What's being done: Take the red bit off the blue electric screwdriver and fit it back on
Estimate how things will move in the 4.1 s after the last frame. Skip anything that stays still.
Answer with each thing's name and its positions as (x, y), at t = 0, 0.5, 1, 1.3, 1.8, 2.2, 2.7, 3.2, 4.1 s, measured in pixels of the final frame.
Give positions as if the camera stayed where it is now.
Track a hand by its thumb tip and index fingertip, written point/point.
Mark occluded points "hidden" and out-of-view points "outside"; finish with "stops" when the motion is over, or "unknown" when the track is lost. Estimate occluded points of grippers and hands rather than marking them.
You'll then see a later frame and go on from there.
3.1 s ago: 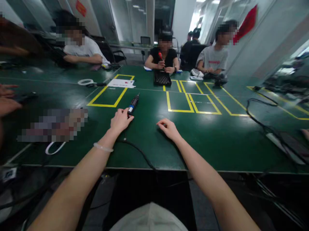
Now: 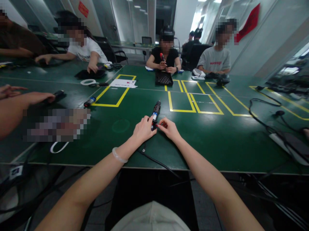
blue electric screwdriver: (155, 115) (156, 115) (156, 113) (154, 112) (130, 106) (121, 104) (121, 104) (120, 106) (120, 106)
left hand: (156, 129)/(154, 118) (156, 129)/(154, 118) (157, 125)/(153, 117) (155, 125)/(152, 115) (132, 115)/(128, 108) (122, 114)/(118, 110) (122, 111)/(119, 109) (160, 122)/(161, 119) (139, 114)/(137, 109)

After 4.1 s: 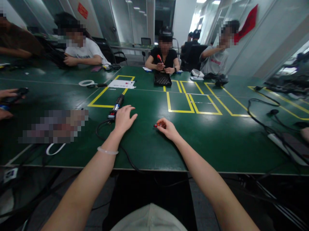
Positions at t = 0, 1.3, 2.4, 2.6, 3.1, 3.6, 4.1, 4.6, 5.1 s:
blue electric screwdriver: (117, 107) (157, 116) (138, 109) (127, 107) (125, 106) stops
small red bit: (155, 126) (156, 126) hidden hidden hidden (147, 119) (155, 125) stops
left hand: (137, 115)/(135, 110) (155, 131)/(154, 121) (139, 119)/(135, 112) (128, 117)/(124, 110) (125, 117)/(122, 115) (147, 116)/(150, 114) (157, 124)/(157, 120) (154, 125)/(155, 121) (124, 120)/(119, 111)

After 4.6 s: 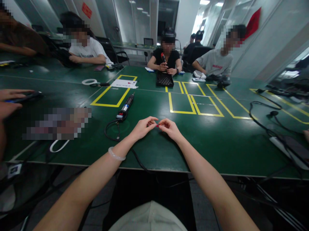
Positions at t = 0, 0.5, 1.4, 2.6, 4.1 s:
blue electric screwdriver: (126, 107) (126, 106) (158, 116) (129, 106) (122, 107)
left hand: (156, 125)/(158, 121) (126, 119)/(121, 110) (157, 130)/(155, 120) (130, 116)/(125, 109) (160, 124)/(159, 122)

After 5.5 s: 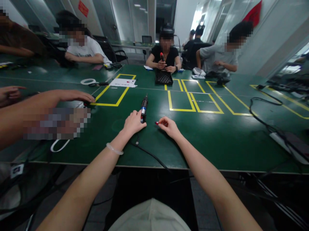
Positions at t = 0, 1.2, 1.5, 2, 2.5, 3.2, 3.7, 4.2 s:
blue electric screwdriver: (144, 109) (157, 113) (154, 112) (127, 105) stops
left hand: (145, 123)/(142, 112) (158, 125)/(155, 116) (154, 123)/(151, 114) (129, 113)/(125, 107) (130, 114)/(126, 112) (161, 123)/(163, 119) (160, 125)/(157, 124) (132, 108)/(129, 102)

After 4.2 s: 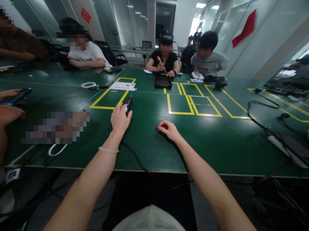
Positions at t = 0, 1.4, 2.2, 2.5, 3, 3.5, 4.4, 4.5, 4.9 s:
blue electric screwdriver: (127, 107) (154, 119) (154, 117) (143, 112) (126, 107) (127, 106) (124, 109) stops
left hand: (132, 112)/(129, 106) (154, 132)/(152, 123) (154, 128)/(150, 120) (143, 122)/(140, 114) (127, 116)/(123, 110) (128, 114)/(127, 112) (157, 128)/(156, 127) (156, 128)/(156, 127) (127, 115)/(119, 108)

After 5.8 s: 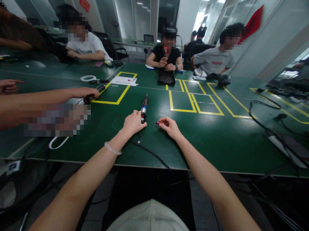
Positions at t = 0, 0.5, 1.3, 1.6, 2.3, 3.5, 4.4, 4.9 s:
blue electric screwdriver: (144, 110) (157, 114) (158, 113) (154, 111) (128, 102) (128, 104) (127, 103) (153, 111)
left hand: (146, 122)/(142, 114) (155, 129)/(155, 116) (158, 125)/(155, 116) (153, 123)/(151, 113) (129, 114)/(127, 109) (160, 125)/(157, 123) (127, 117)/(123, 110) (151, 125)/(149, 115)

